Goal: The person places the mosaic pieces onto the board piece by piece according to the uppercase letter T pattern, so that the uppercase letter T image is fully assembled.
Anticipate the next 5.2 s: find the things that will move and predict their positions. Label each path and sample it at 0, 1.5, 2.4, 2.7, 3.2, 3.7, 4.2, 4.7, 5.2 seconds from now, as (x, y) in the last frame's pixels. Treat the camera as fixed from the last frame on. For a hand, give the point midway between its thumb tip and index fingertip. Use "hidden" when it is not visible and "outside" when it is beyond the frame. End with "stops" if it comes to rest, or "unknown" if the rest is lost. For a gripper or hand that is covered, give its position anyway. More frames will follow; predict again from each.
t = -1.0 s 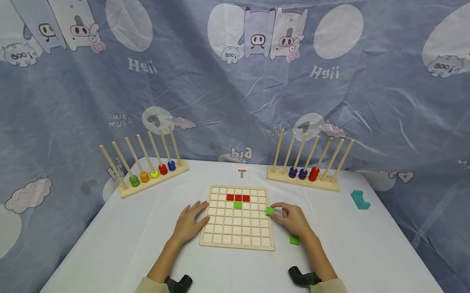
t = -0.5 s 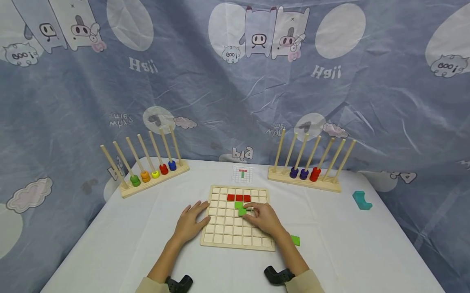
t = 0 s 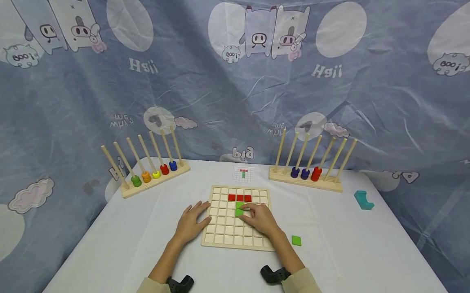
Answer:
green square mosaic tile: (297, 241) (297, 241) (297, 241) (297, 241) (297, 240) (296, 240) (296, 239) (295, 239) (292, 230)
right hand: (245, 213) (255, 219) (300, 240) (300, 240) (301, 241) (301, 241) (302, 241) (301, 240) (298, 231)

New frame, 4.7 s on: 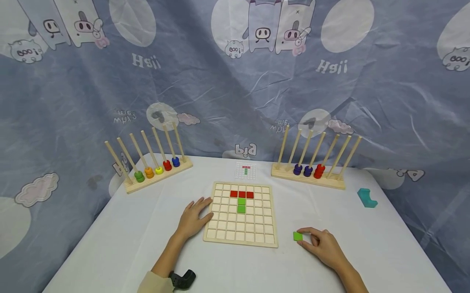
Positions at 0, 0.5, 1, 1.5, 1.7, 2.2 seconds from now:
green square mosaic tile: (297, 236) (294, 227) (266, 216) (242, 217) (241, 217) hidden
right hand: (303, 238) (300, 228) (271, 217) (248, 218) (246, 218) unknown

